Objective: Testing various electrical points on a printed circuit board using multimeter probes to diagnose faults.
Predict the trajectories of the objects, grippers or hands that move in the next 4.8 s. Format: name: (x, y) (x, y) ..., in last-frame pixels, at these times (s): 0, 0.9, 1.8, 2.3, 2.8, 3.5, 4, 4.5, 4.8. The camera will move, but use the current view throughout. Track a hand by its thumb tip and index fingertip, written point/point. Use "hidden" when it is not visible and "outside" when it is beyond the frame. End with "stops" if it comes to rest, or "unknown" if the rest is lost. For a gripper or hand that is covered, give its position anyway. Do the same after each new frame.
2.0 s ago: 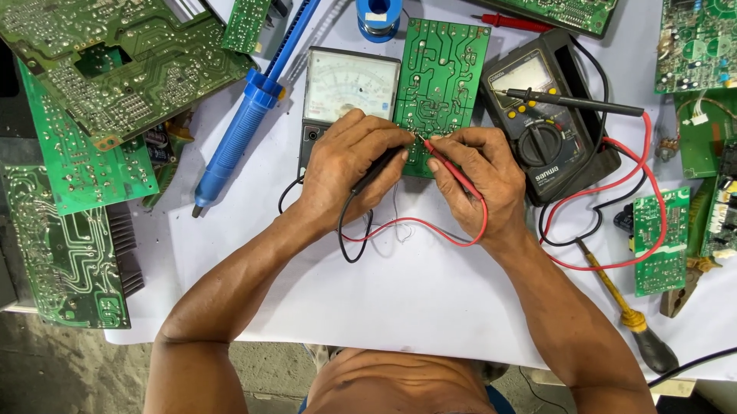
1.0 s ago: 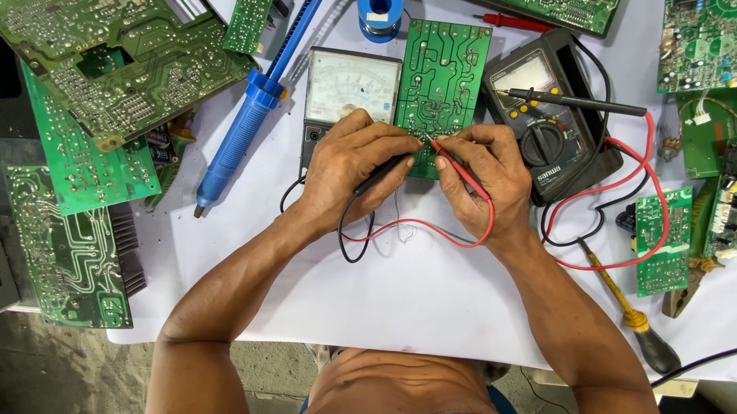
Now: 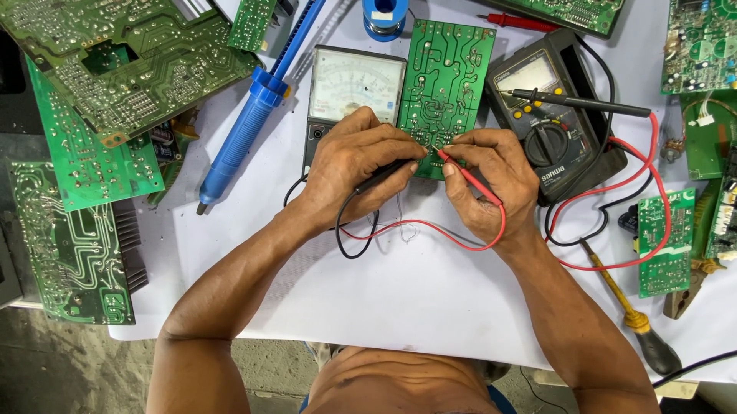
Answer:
red multimeter probe: (470, 177) (474, 175) (484, 175) (482, 173) (484, 173) (488, 178) (484, 191) (489, 187) (491, 187)
black multimeter probe: (380, 175) (385, 181) (386, 184) (392, 189) (393, 188) (390, 186) (393, 191) stops
left hand: (415, 161)/(425, 159) (419, 165)/(432, 161) (422, 161)/(432, 154) (427, 164)/(441, 158) (428, 167)/(443, 157) (429, 170)/(441, 164) (434, 173)/(446, 164) stops
right hand: (448, 158)/(448, 148) (451, 156)/(452, 148) (462, 154)/(463, 147) (460, 152)/(462, 145) (461, 152)/(463, 145) (462, 161)/(462, 157) (463, 170)/(463, 162) (464, 169)/(467, 159) (466, 167)/(468, 159)

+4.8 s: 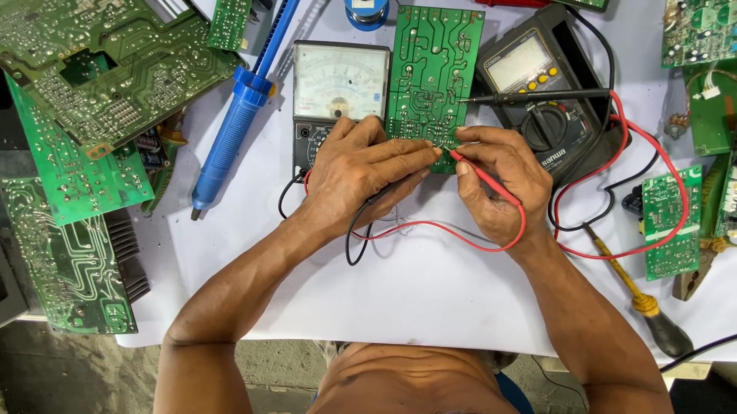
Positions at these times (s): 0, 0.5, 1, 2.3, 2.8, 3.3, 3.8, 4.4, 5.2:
red multimeter probe: (485, 177) (490, 178) (490, 176) (486, 170) (484, 164) (479, 162) (482, 159) (484, 160) (480, 166)
black multimeter probe: (386, 187) (386, 187) (388, 185) (386, 184) stops
left hand: (426, 166)/(441, 155) (427, 165)/(442, 154) (431, 167)/(445, 151) (428, 160)/(441, 146) (429, 152)/(439, 135) (432, 154)/(443, 137) (433, 149)/(442, 128) (433, 150)/(442, 129) (427, 151)/(441, 141)
right hand: (458, 158)/(460, 150) (464, 157)/(466, 151) (465, 157)/(466, 151) (460, 153)/(462, 138) (462, 148)/(464, 133) (456, 146)/(461, 127) (461, 141)/(463, 127) (460, 143)/(463, 126) (458, 147)/(458, 132)

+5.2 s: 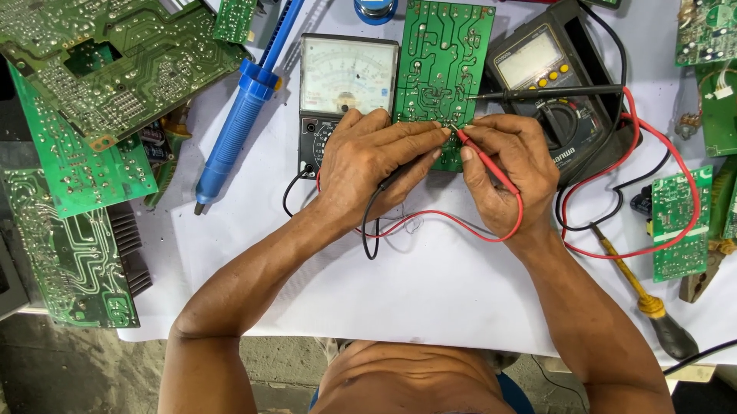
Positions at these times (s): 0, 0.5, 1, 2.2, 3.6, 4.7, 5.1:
red multimeter probe: (489, 163) (490, 161) (489, 162) (483, 167) (477, 168) (480, 165) (475, 170)
left hand: (436, 147)/(450, 138) (435, 147)/(449, 138) (435, 149)/(447, 140) (429, 146)/(442, 136) (429, 149)/(442, 140) (427, 152)/(437, 145) (428, 156)/(436, 151)
right hand: (467, 144)/(468, 129) (469, 143)/(470, 128) (469, 142)/(469, 126) (463, 150)/(463, 132) (459, 151)/(458, 133) (462, 147)/(462, 132) (456, 153)/(456, 138)

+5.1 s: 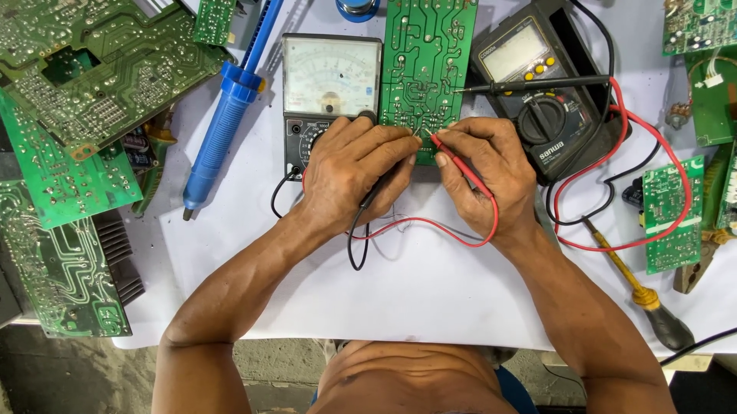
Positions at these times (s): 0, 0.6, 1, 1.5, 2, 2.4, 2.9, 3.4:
left hand: (414, 154)/(422, 149) (414, 154)/(421, 146) (409, 147)/(417, 136) (405, 144)/(415, 133) (404, 142)/(414, 132) (405, 142)/(414, 132) (407, 145)/(415, 134) (410, 146)/(413, 137)
right hand: (443, 150)/(442, 135) (448, 148)/(448, 132) (454, 142)/(455, 124) (450, 145)/(450, 127) (450, 148)/(449, 132) (451, 148)/(449, 132) (445, 154)/(443, 140) (446, 150)/(449, 132)

